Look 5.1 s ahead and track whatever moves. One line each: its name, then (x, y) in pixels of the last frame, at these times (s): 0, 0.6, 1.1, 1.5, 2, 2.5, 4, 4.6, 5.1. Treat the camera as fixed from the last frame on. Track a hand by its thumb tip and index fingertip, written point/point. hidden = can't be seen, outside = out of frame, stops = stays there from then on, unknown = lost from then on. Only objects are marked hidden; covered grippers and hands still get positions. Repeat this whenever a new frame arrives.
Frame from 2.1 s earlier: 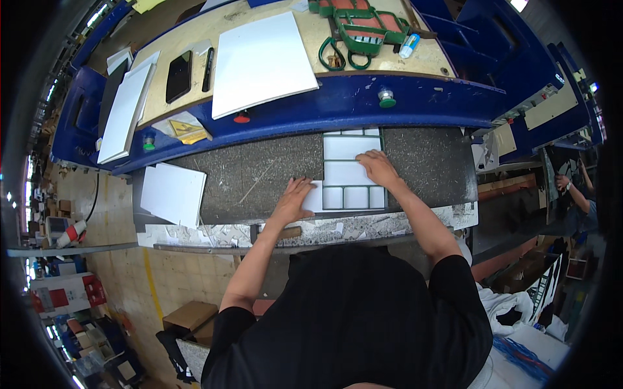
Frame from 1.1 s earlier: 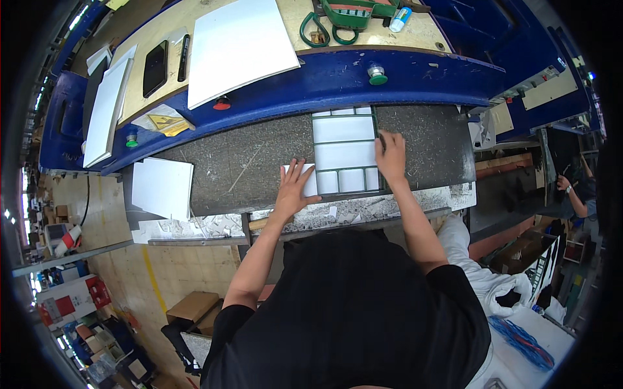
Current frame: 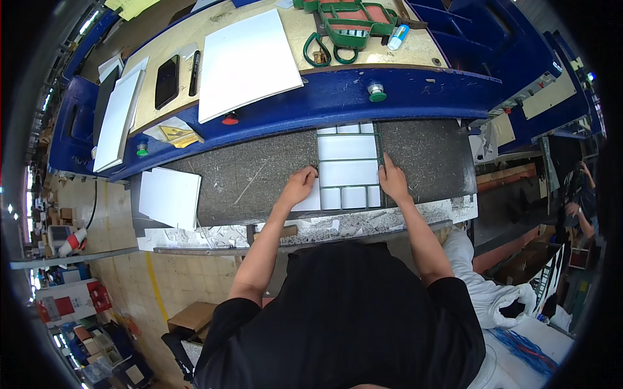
left hand: (315, 179)/(314, 175) (318, 216)/(317, 180) (316, 217)/(317, 179) (317, 218)/(318, 182) (317, 219)/(316, 183) (318, 232)/(314, 226) (321, 210)/(318, 207) (324, 200)/(317, 209) (321, 214)/(319, 219)
right hand: (383, 167)/(386, 153) (381, 168)/(384, 154) (380, 170)/(383, 154) (381, 172)/(384, 154) (380, 172)/(384, 156) (399, 162)/(399, 159) (368, 218)/(371, 202) (380, 190)/(384, 192) (346, 196)/(352, 189)

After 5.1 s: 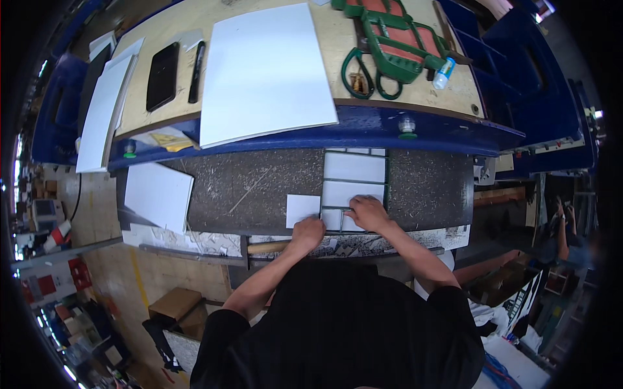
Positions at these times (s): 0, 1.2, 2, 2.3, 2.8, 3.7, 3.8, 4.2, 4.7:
green metal grid cutting die: (354, 187) (362, 183) (424, 187) stops
small square white card stack: (303, 211) (307, 206) (317, 212) (387, 205) (499, 153) (482, 59) (479, 60) (482, 63) (497, 67)
rectangular white sheet stack: (353, 191) (353, 191) (353, 191) (353, 181) (353, 181) (336, 191) (328, 197) (322, 205) (301, 224)
left hand: (320, 227)/(317, 231) (319, 209)/(310, 211) (316, 213)/(312, 201) (331, 202)/(322, 191) (331, 190)/(323, 188) (313, 208)/(310, 206) (308, 214)/(304, 212) (300, 225)/(296, 225) (277, 256)/(270, 246)
right hand: (348, 213)/(354, 206) (354, 195)/(363, 204) (382, 209)/(384, 204) (390, 214)/(390, 216) (502, 163)/(496, 158) (486, 61)/(487, 64) (487, 62)/(486, 64) (485, 58)/(487, 62) (494, 129)/(491, 121)

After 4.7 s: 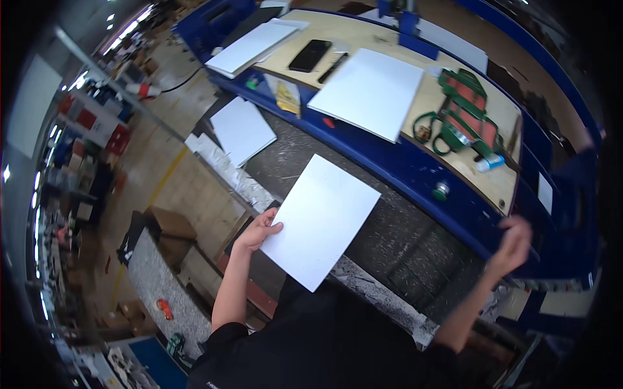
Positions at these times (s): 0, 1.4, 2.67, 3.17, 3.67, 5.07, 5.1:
rectangular white sheet stack: (319, 220) (247, 134) (290, 166) (309, 177) (306, 174) (380, 92) (377, 93)
loose stack of white sheets: (242, 130) (242, 130) (274, 139) (310, 160) (312, 160) (380, 98) (377, 99)
left hand: (285, 228)/(286, 219) (234, 149)/(235, 154) (257, 171)/(260, 165) (291, 171)/(290, 151) (290, 171)/(288, 155) (336, 123)/(355, 98) (333, 124)/(353, 103)
right hand: (507, 223)/(508, 217) (258, 137)/(274, 131) (294, 179)/(302, 174) (309, 183)/(329, 175) (309, 180)/(337, 176) (402, 93)/(433, 105) (401, 94)/(433, 106)

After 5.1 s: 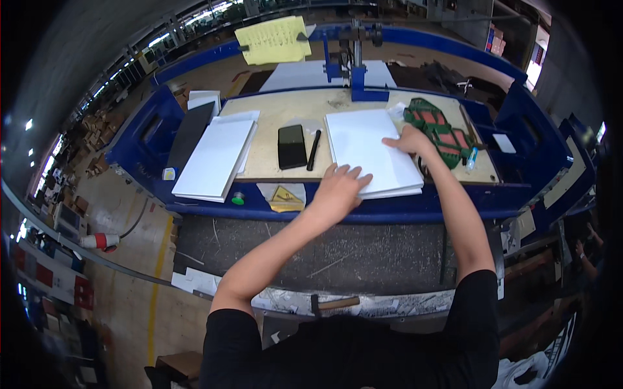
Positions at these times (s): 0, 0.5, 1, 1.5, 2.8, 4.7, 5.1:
green metal grid cutting die: (449, 255) (449, 255) (459, 258) (467, 306) (396, 157) hidden hidden
left hand: (360, 197)/(371, 171) (339, 219)/(342, 210) (303, 308)/(299, 301) (310, 277)/(303, 268) (273, 384)/(278, 386) (138, 245)/(141, 246) (145, 199)/(146, 201)
right hand: (387, 141)/(409, 138) (460, 226)/(459, 227) (453, 266)/(456, 275) (515, 314)/(520, 317) (414, 114)/(422, 111) (182, 258)/(182, 261) (184, 210)/(185, 213)

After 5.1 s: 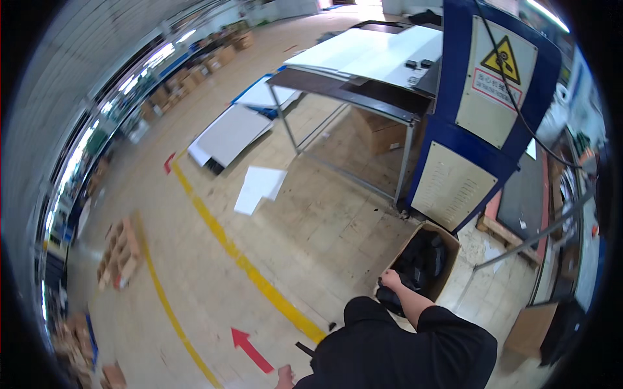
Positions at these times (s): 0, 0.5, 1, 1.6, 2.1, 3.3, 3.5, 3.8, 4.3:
large white sheet: (349, 51) (349, 51) (349, 51) (349, 51) (341, 58) (321, 64) (317, 55) (334, 43) (405, 52)
left hand: (289, 361)/(292, 362) (265, 252)/(268, 254) (267, 155)/(268, 160) (281, 78)/(283, 77) (296, 68)/(292, 71) (267, 78)/(270, 81) (266, 82)/(267, 85) (285, 90)/(286, 91) (345, 48)/(343, 52)
right hand: (380, 275)/(382, 278) (371, 286)/(371, 286) (330, 160)/(333, 164) (319, 93)/(319, 95) (319, 112)/(318, 114) (340, 87)/(350, 94) (329, 56)/(338, 58) (340, 11)/(349, 11) (446, 61)/(455, 57)

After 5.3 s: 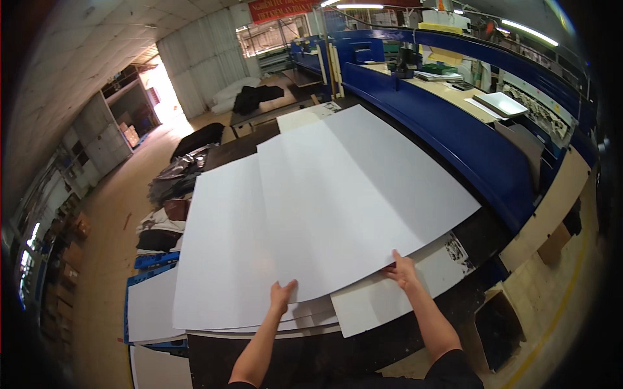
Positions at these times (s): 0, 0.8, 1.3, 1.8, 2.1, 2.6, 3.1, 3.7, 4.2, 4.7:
large white sheet: (355, 194) (408, 184) (418, 193) (426, 209) (424, 206) (515, 266) (515, 266) (515, 266) hidden hidden
left hand: (293, 281)/(288, 281) (357, 244)/(346, 245) (377, 243)/(364, 247) (374, 237)/(372, 248) (354, 239)/(351, 240) (437, 368)/(442, 360) (531, 355)/(528, 356) (550, 331)/(545, 335) (553, 263)/(550, 265) (539, 222)/(531, 226)
right hand: (393, 250)/(388, 258) (451, 226)/(447, 231) (454, 349)/(451, 345) outside outside unknown

